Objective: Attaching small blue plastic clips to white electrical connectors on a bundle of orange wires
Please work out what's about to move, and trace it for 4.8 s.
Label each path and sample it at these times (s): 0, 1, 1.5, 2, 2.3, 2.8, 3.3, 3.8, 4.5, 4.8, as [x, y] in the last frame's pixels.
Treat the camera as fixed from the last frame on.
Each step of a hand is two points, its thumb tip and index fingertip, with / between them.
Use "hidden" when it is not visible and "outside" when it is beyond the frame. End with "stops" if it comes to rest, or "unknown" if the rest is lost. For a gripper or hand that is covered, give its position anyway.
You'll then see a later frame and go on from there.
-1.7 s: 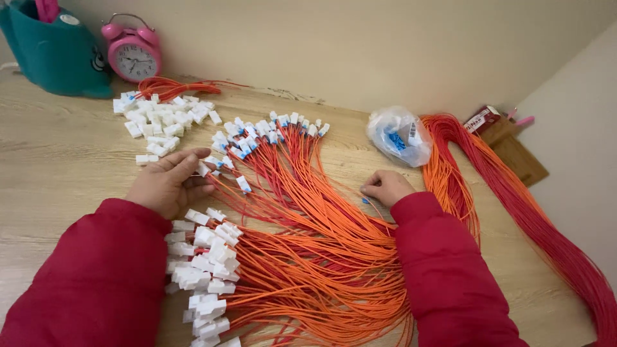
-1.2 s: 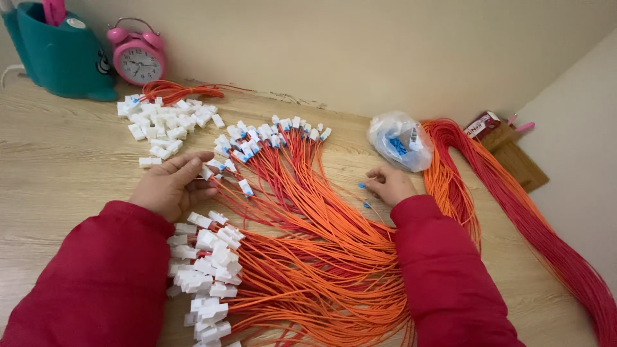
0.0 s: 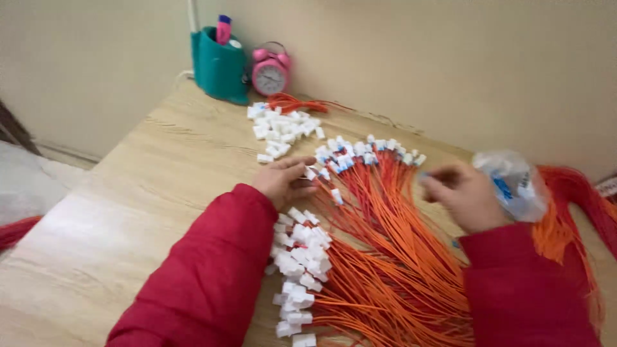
small blue clip: [423, 175] [312, 177] hidden hidden hidden hidden hidden hidden hidden hidden
small blue clip: [455, 244] [455, 244] [455, 244] [455, 244] [455, 244] [455, 244] [455, 243] [456, 242] [377, 220] [333, 207]
white connector on orange wire: hidden hidden hidden hidden [311, 213] [325, 198] stops
left hand: [306, 166]/[312, 160] [304, 165]/[307, 160] [305, 165]/[307, 160] [304, 165]/[307, 157] [304, 166]/[304, 159] [322, 172]/[331, 179] [323, 201]/[331, 192] stops
right hand: [422, 183]/[427, 173] [315, 178]/[319, 173] [308, 173]/[317, 170] [319, 189]/[317, 189] [317, 218]/[320, 215] [325, 212]/[325, 200] [359, 197]/[363, 186] [459, 242]/[464, 240] [412, 207]/[418, 200] [330, 215]/[333, 204]

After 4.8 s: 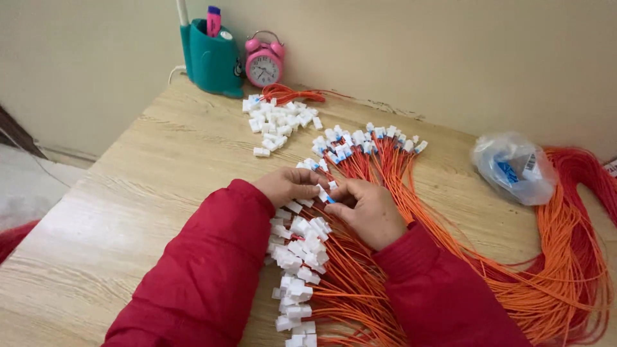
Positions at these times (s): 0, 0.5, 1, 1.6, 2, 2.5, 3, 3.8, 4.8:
white connector on orange wire: [322, 194] [323, 195] [323, 194] [320, 198] [320, 200] [320, 197] [321, 197] [341, 179] [324, 191]
left hand: [323, 193]/[328, 185] [323, 191]/[327, 187] [328, 183]/[322, 190] [329, 183]/[317, 198] [329, 183]/[318, 198] [328, 182]/[320, 197] [329, 181]/[320, 196] [323, 178]/[324, 182] [306, 209]/[331, 205]
right hand: [328, 208]/[330, 196] [330, 211]/[333, 202] [335, 208]/[337, 199] [324, 214]/[327, 209] [323, 215]/[326, 207] [326, 204]/[326, 193] [325, 209]/[321, 192] [343, 190]/[343, 182] [517, 169]/[517, 173]

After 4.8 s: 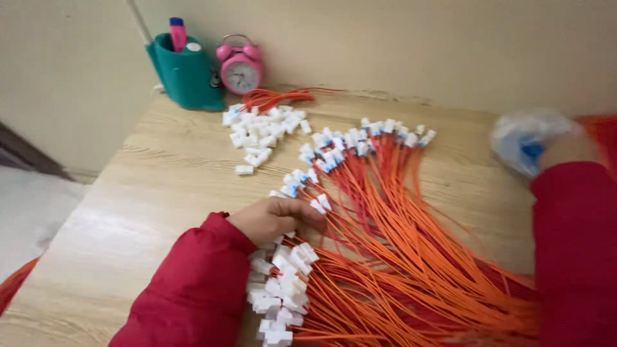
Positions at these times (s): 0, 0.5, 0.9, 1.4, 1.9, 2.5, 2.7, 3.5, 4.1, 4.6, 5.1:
handful of small blue clips: hidden hidden hidden hidden [539, 150] [483, 196] stops
bunch of wired connectors with blue clips: [294, 181] [294, 181] [294, 181] [294, 181] [294, 181] [294, 181] [294, 181] [331, 152] [309, 154] stops
bundle of orange wires with plain white connectors: [281, 287] [281, 287] [281, 287] [281, 287] [281, 287] [281, 287] [281, 287] [281, 287] [281, 287] [281, 287] [284, 343]
left hand: [295, 231]/[323, 225] [305, 230]/[323, 231] [302, 230]/[323, 233] [302, 231]/[328, 234] [308, 233]/[326, 244] [302, 228]/[323, 229] [302, 236]/[322, 236] [305, 244]/[314, 229] [286, 207]/[295, 194] [292, 208]/[298, 196] [293, 207]/[300, 195]

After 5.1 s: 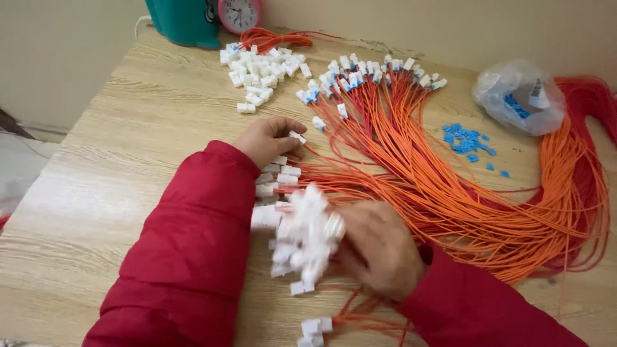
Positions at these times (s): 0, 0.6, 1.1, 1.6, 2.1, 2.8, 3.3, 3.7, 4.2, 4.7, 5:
bundle of orange wires with plain white connectors: [308, 236] [283, 223] stops
small blue clip: [504, 173] [502, 174] [500, 175] hidden hidden hidden [505, 161] hidden hidden hidden [303, 140]
left hand: [298, 143]/[304, 132] [294, 141]/[303, 127] [292, 139]/[300, 132] [292, 142]/[300, 131] [285, 140]/[294, 130] [292, 139]/[299, 132] [290, 139]/[299, 132] [290, 138]/[298, 133] [298, 140]/[301, 131] [295, 127]/[299, 129] [297, 123]/[298, 133]
right hand: [334, 239]/[327, 221] [457, 134]/[456, 122] [506, 175]/[510, 169] [498, 178]/[506, 179] [503, 174]/[507, 181] [498, 177]/[505, 177] [514, 164]/[516, 162] [502, 156]/[510, 165] [516, 137]/[521, 139] [307, 128]/[301, 127] [305, 146]/[305, 141]

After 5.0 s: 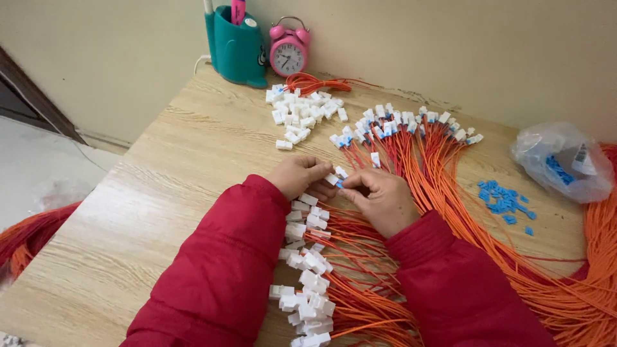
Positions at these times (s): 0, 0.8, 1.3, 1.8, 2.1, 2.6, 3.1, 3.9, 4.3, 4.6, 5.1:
white connector on orange wire: hidden hidden hidden hidden hidden hidden [310, 201] [310, 201] [310, 201] [310, 201] [334, 174]
left hand: [333, 165]/[332, 174] [335, 167]/[331, 174] [336, 165]/[332, 173] [335, 166]/[333, 173] [337, 167]/[334, 171] [337, 169]/[334, 173] [340, 168]/[337, 173] [342, 174]/[343, 174] [338, 171]/[337, 168] [334, 168]/[337, 163] [328, 169]/[333, 162]
right hand: [341, 191]/[341, 186] [343, 191]/[343, 184] [343, 188]/[343, 174] [342, 188]/[344, 174] [341, 189]/[344, 174] [343, 189]/[345, 175] [340, 190]/[343, 175] [339, 187]/[342, 175] [339, 193]/[339, 183] [335, 210]/[337, 205] [353, 190]/[351, 192]

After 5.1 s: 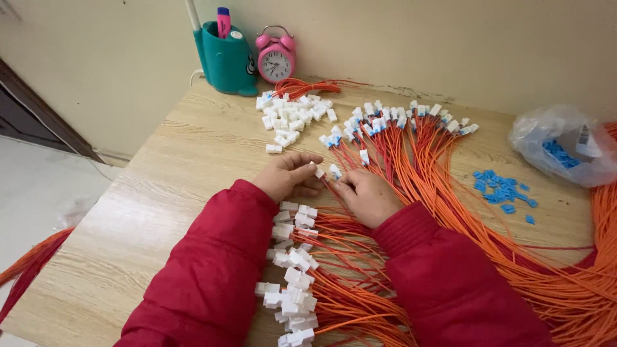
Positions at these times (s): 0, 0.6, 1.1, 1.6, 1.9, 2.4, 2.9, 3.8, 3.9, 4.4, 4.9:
small blue clip: [508, 208] [508, 208] [509, 209] hidden hidden hidden [321, 185] [323, 182] stops
right hand: [337, 186]/[338, 189] [388, 154]/[384, 151] [509, 211]/[522, 208] [504, 207]/[520, 210] [500, 208]/[514, 205] [487, 149]/[488, 150] [325, 191]/[324, 189] [328, 189]/[328, 182] [330, 187]/[328, 181] [327, 183]/[327, 172] [324, 181]/[329, 167]

